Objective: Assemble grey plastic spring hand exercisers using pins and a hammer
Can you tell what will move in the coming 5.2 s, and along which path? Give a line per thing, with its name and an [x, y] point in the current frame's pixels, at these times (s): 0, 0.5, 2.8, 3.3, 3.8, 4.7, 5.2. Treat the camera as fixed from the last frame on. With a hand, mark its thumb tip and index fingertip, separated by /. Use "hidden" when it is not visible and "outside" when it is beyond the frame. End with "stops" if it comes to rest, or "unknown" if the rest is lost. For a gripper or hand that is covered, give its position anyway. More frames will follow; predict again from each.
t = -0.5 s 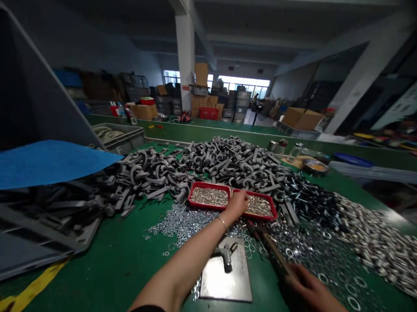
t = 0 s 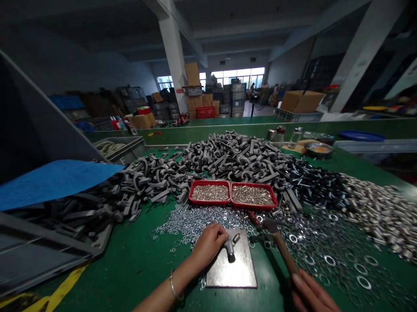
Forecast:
grey exerciser handle with spring: [229, 248] [230, 252] hidden [235, 282] [236, 289] [234, 282] [228, 266]
grey hooked exerciser handle: hidden hidden [201, 160] [217, 269] [227, 264] [224, 269] [215, 255]
left hand: [225, 233]/[225, 239] [233, 244]/[231, 236] [205, 162]/[202, 161] [221, 250]/[227, 259] [224, 268]/[228, 258] [231, 289]/[229, 261] [223, 208]/[222, 208]

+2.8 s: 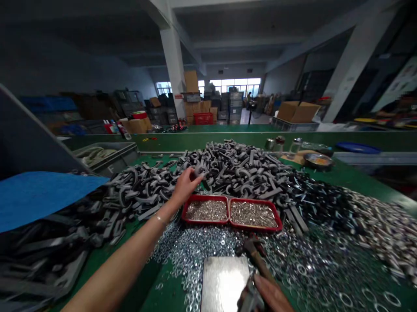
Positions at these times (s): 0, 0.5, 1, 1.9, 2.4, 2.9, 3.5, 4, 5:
grey exerciser handle with spring: hidden outside outside outside [226, 311] [226, 311] [226, 311] outside outside
wooden-handled claw hammer: [262, 264] [262, 264] [262, 264] [262, 264] [262, 264] [262, 264] [262, 264] [262, 264] [262, 303]
grey hooked exerciser handle: [197, 174] outside outside outside [211, 297] [211, 297] [211, 297] [218, 285] [218, 285]
left hand: [201, 177]/[198, 176] [218, 300]/[225, 309] outside/[227, 305] outside [221, 234]/[220, 233] [245, 216]/[242, 212] [227, 248]/[225, 253] [219, 282]/[218, 289] outside/[229, 298]

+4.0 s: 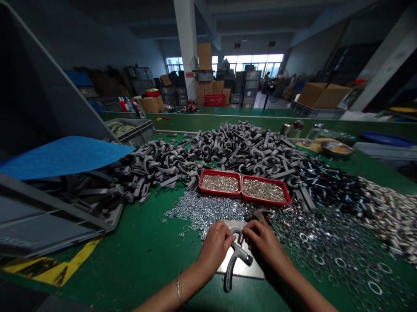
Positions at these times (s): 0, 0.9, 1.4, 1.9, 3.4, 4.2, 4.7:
grey exerciser handle with spring: [235, 257] [241, 258] [232, 244] [231, 245] [231, 244] [231, 244] [230, 254]
black-knobbed adjusting screw: [250, 260] [249, 264] [223, 235] hidden [220, 238] stops
wooden-handled claw hammer: [265, 223] [273, 244] [292, 269] [277, 245] stops
grey hooked exerciser handle: [231, 237] [231, 237] [247, 249] [246, 250] [244, 246] [244, 246] [246, 251]
red-handled awl: [268, 217] [268, 217] [268, 217] [278, 209] [243, 204] [240, 221] [240, 221]
left hand: [232, 235]/[231, 240] [238, 265]/[240, 246] [231, 242]/[225, 217] [233, 250]/[234, 235] unknown
right hand: [245, 228]/[246, 234] [272, 248]/[270, 250] [281, 235]/[280, 236] [268, 215]/[269, 215] [245, 190]/[245, 193] [238, 188]/[239, 189] [258, 250]/[257, 252]

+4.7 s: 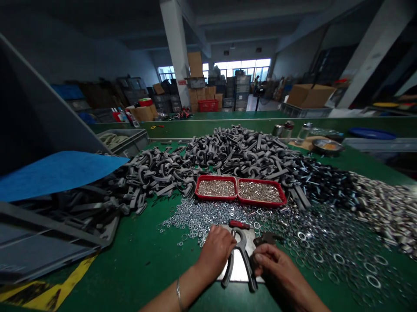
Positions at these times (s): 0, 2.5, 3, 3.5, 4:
grey exerciser handle with spring: [230, 260] [229, 252] [228, 251] [231, 251] [231, 254]
wooden-handled claw hammer: [272, 244] [274, 263] [258, 251] [274, 254] [275, 259]
left hand: [236, 243]/[234, 244] [213, 186]/[212, 186] [230, 225]/[232, 231] [234, 225]/[234, 230] [235, 228]/[236, 231]
right hand: [256, 254]/[256, 256] [271, 280]/[267, 271] [261, 258]/[259, 272] [275, 261]/[268, 269] [275, 264]/[268, 275]

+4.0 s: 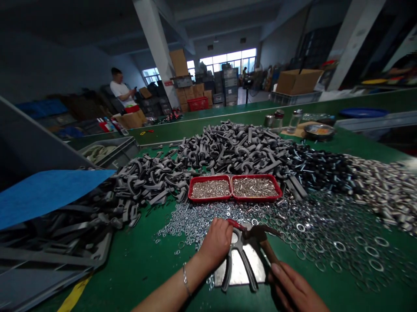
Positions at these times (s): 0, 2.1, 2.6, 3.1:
grey exerciser handle with spring: [229, 258] hidden [128, 287] [128, 287]
wooden-handled claw hammer: [273, 258] [283, 268] stops
grey hooked exerciser handle: [244, 256] hidden hidden [148, 281]
grey exerciser handle: hidden [163, 192] [150, 265] [200, 270]
left hand: [231, 230]/[233, 232] [166, 195]/[162, 196] [171, 266]/[169, 265] [201, 272]/[206, 270]
right hand: [273, 265]/[268, 275] [359, 240]/[357, 244] unknown

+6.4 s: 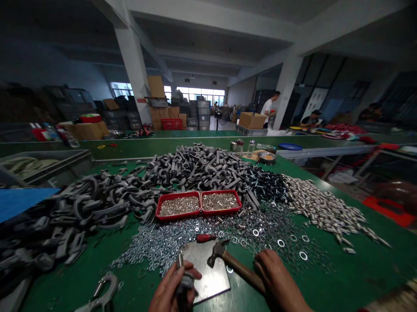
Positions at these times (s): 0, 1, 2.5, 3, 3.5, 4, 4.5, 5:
grey exerciser handle: [186, 283] [200, 274] hidden [189, 279] [190, 288] [195, 282] [192, 295] [190, 294]
silver coil spring: [180, 259] [196, 257] hidden [178, 259] [182, 263] [191, 266] [185, 280] [185, 280]
black-knobbed adjusting screw: hidden hidden [275, 191] [210, 266] [206, 276] [203, 277] [202, 297] [199, 296]
left hand: [187, 267]/[192, 267] [202, 257]/[199, 248] unknown
right hand: [255, 263]/[252, 266] [206, 276]/[210, 277] [269, 191]/[270, 192] [211, 269]/[213, 262] [218, 287]/[206, 277] [201, 278]/[202, 295] [202, 283]/outside [199, 292]/outside

